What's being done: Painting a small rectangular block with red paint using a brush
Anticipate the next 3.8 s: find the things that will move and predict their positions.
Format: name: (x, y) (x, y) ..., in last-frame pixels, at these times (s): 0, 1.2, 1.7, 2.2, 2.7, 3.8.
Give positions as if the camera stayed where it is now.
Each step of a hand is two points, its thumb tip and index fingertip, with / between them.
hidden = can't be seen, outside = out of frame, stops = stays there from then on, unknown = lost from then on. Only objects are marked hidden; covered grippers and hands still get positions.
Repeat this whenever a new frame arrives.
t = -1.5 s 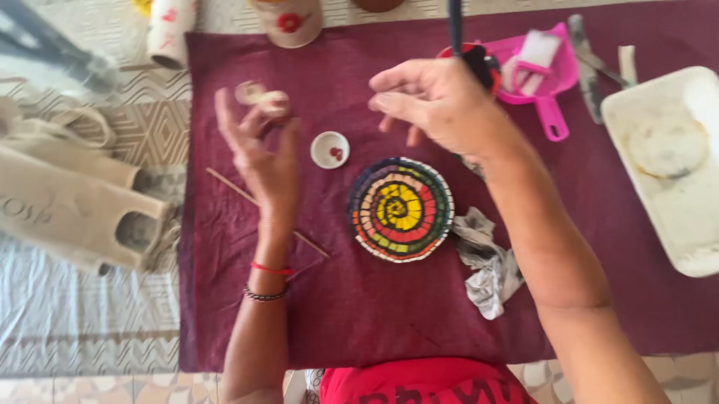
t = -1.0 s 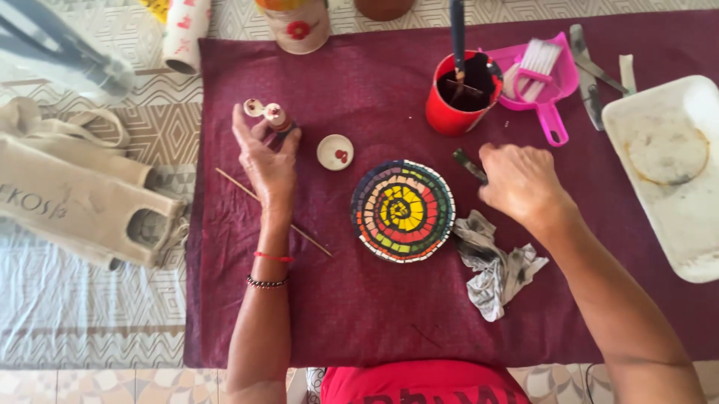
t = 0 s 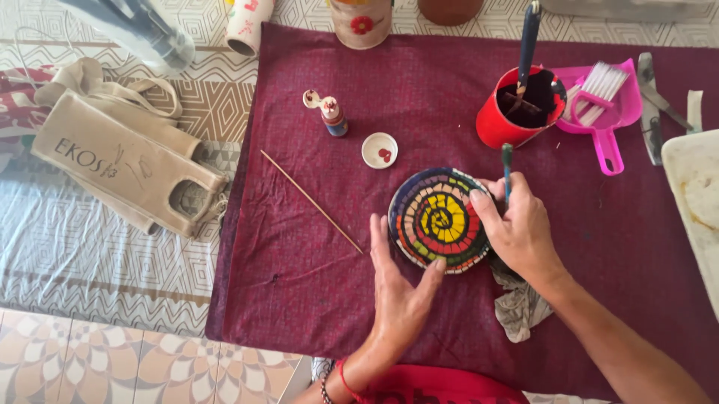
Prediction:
round mosaic-topped cement block: (443, 221) (421, 234) (422, 247) (419, 245) (420, 244) (431, 252)
green-bristled paintbrush with pale handle: (508, 189) (459, 119) (398, 122) (386, 133) (392, 135) (507, 243)
left hand: (441, 262)/(373, 220) (416, 272)/(403, 215) (405, 271)/(405, 231) (411, 271)/(404, 229) (411, 273)/(405, 229) (418, 280)/(395, 240)
right hand: (477, 194)/(497, 200) (461, 134)/(447, 110) (397, 124)/(402, 121) (386, 128)/(388, 125) (397, 136)/(397, 135) (522, 233)/(537, 219)

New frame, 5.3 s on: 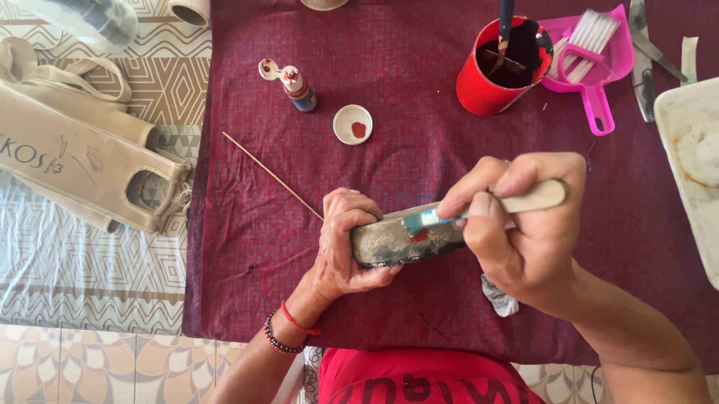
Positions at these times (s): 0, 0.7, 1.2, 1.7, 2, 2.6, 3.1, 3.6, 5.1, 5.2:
green-bristled paintbrush with pale handle: (481, 209) (474, 240) (490, 246) (491, 218) (490, 202) (487, 195) (476, 131) (378, 129) (503, 252) (521, 250)
right hand: (479, 196)/(515, 191) (460, 234)/(491, 240) (481, 236)/(517, 232) (484, 200)/(510, 193) (487, 186)/(517, 177) (487, 178)/(516, 169) (474, 119)/(473, 114) (374, 137)/(377, 139) (519, 253)/(560, 249) (530, 240)/(586, 248)

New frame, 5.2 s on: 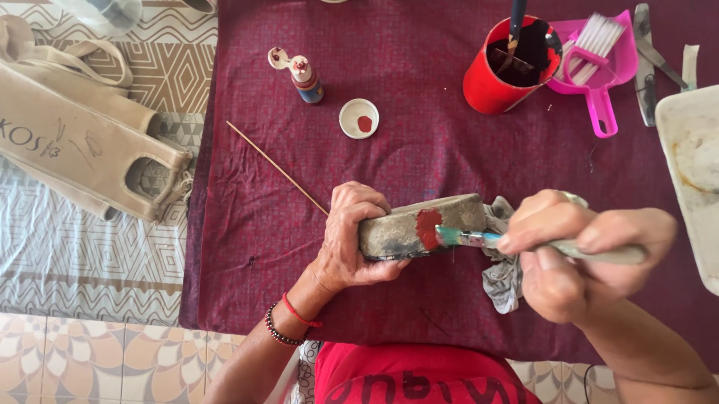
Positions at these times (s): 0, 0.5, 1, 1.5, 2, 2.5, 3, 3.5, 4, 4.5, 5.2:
green-bristled paintbrush with pale handle: (532, 245) (537, 258) (561, 257) (550, 258) (542, 235) (556, 206) (518, 187) (540, 170) (517, 196) (554, 198) (568, 238)
right hand: (540, 235)/(599, 242) (547, 260)/(603, 267) (576, 259)/(631, 262) (559, 260)/(611, 262) (559, 237)/(608, 234) (570, 201)/(619, 191) (526, 180)/(558, 158) (552, 162)/(581, 137) (523, 191)/(560, 171) (556, 192)/(597, 172) (578, 233)/(636, 234)

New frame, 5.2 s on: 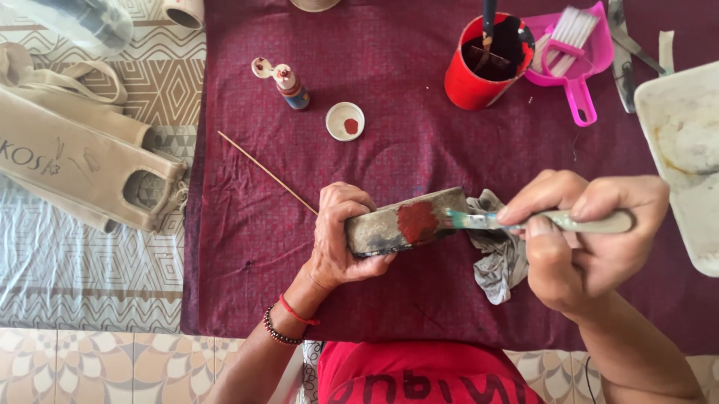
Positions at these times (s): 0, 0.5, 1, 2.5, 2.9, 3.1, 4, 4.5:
green-bristled paintbrush with pale handle: (532, 221) (489, 203) (490, 190) (357, 100) (356, 97) (361, 102) (509, 247) (520, 235)
right hand: (542, 216)/(590, 212) (496, 198)/(542, 188) (498, 184)/(539, 165) (363, 92)/(361, 80) (361, 95)/(361, 82) (361, 95)/(366, 82) (519, 234)/(563, 247) (534, 222)/(567, 228)

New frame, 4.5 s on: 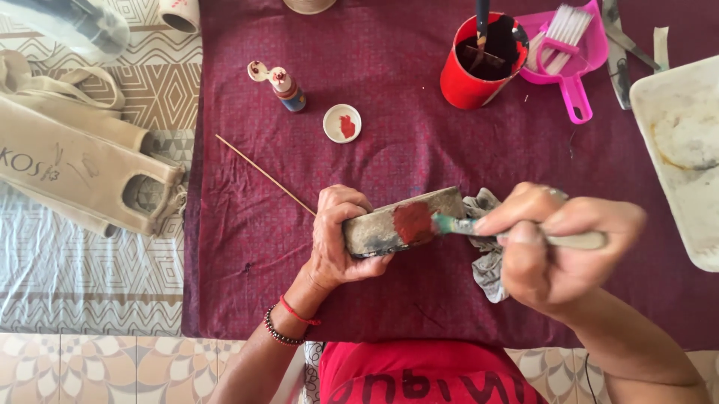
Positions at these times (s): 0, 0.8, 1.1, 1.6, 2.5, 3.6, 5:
round mosaic-topped cement block: (404, 222) (405, 223) (405, 223) (405, 224) (405, 225) (404, 223) (391, 204)
green-bristled paintbrush with pale handle: (515, 232) (508, 195) (518, 185) (489, 178) (524, 182) (525, 238) (486, 130)
left hand: (391, 254)/(362, 218) (390, 253)/(362, 219) (390, 253)/(360, 219) (390, 251)/(362, 219) (390, 254)/(362, 220) (390, 252)/(362, 218) (366, 245)/(340, 198)
right hand: (529, 219)/(561, 224) (525, 179)/(561, 180) (536, 165)/(572, 164) (500, 154)/(523, 144) (535, 146)/(573, 154) (531, 237)/(576, 242) (436, 223)/(468, 142)

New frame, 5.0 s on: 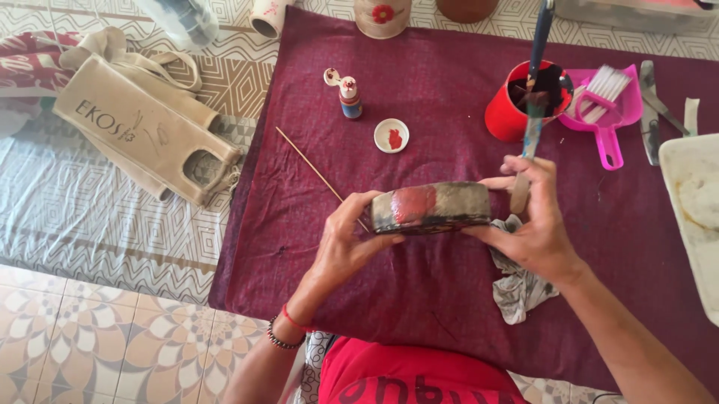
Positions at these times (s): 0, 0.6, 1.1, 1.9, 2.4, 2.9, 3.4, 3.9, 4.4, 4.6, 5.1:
green-bristled paintbrush with pale handle: (528, 155) (526, 165) (531, 169) (528, 172) (532, 173) (530, 172) (536, 166) (536, 168) (577, 158) (605, 170) (539, 202)
small flip-top bottle of red paint: (349, 99) (349, 99) (356, 92) (452, 185) (467, 193) (446, 186) (336, 98) (343, 97) stops
left hand: (402, 240)/(386, 194) (339, 155)/(331, 111) (365, 108)/(353, 87) (448, 176)/(455, 172) (469, 190)/(471, 174) (424, 190)/(452, 165) (345, 108)/(298, 72) (335, 115)/(302, 81) (408, 237)/(381, 173) (409, 235)/(386, 188) (414, 236)/(396, 195)
right hand: (468, 232)/(510, 163) (467, 228)/(510, 166) (467, 229)/(512, 172) (467, 233)/(511, 181) (468, 233)/(513, 180) (467, 234)/(513, 179) (470, 231)/(516, 173) (470, 231)/(518, 171) (506, 239)/(552, 169) (552, 230)/(596, 181) (546, 198)/(519, 194)

